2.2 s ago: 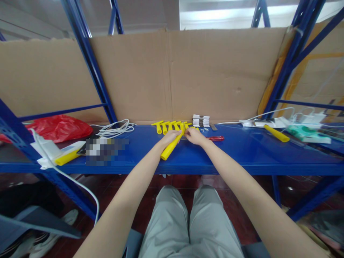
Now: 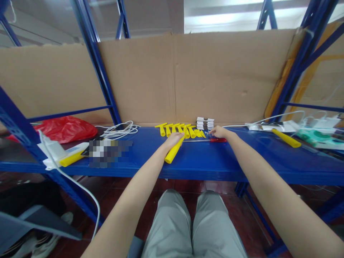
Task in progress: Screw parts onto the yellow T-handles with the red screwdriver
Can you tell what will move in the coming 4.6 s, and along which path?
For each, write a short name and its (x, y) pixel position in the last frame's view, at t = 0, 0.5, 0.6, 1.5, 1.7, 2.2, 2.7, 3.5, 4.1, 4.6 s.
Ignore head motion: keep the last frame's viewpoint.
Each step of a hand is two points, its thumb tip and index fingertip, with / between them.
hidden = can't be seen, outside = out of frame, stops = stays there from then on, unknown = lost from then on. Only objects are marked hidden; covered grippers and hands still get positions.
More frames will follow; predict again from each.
red screwdriver: (212, 140) (212, 140) (212, 140) (212, 140) (212, 140) (212, 140) (216, 139) (220, 136) stops
left hand: (184, 134)/(185, 139) (184, 134)/(186, 138) (184, 134)/(186, 138) (184, 134)/(185, 138) (184, 134)/(184, 140) (185, 135)/(184, 141) (185, 137)/(185, 136) (180, 138)/(182, 131) (178, 134)/(178, 129) (179, 134)/(177, 129)
right hand: (214, 134)/(208, 134) (214, 136)/(208, 134) (214, 136)/(208, 135) (209, 136)/(207, 135) (213, 133)/(210, 132) (222, 130)/(217, 131) (211, 141)/(210, 139) (215, 137)/(214, 137) (213, 138)/(212, 137) (211, 137)/(210, 137)

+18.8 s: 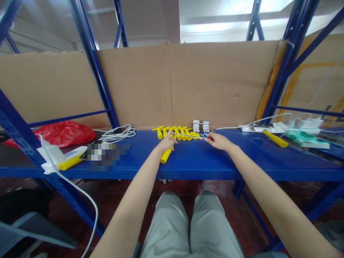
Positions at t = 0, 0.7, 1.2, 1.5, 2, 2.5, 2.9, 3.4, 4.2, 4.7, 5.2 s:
right hand: (205, 139)/(207, 140) (205, 140)/(207, 141) (204, 140)/(207, 141) (205, 141)/(207, 141) (205, 141)/(208, 142) (205, 141)/(208, 143) (207, 143)/(209, 142) (207, 144)/(209, 144) (201, 144)/(200, 142) (181, 143)/(180, 143) (180, 143)/(179, 146)

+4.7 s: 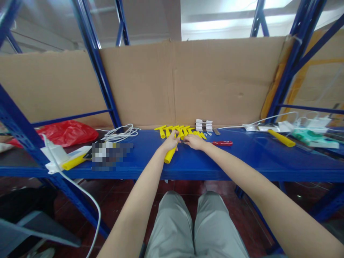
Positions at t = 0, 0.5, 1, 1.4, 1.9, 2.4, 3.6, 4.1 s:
left hand: (179, 137)/(180, 133) (180, 137)/(179, 133) (180, 137)/(180, 133) (179, 138)/(180, 134) (180, 138)/(180, 133) (180, 138)/(180, 133) (186, 143)/(187, 137) (186, 142)/(188, 136)
right hand: (185, 142)/(183, 142) (183, 142)/(182, 145) (185, 138)/(184, 139) (209, 130)/(208, 130) (215, 130)/(213, 127) (212, 136)/(208, 136) (192, 133)/(191, 137) (193, 134)/(193, 137)

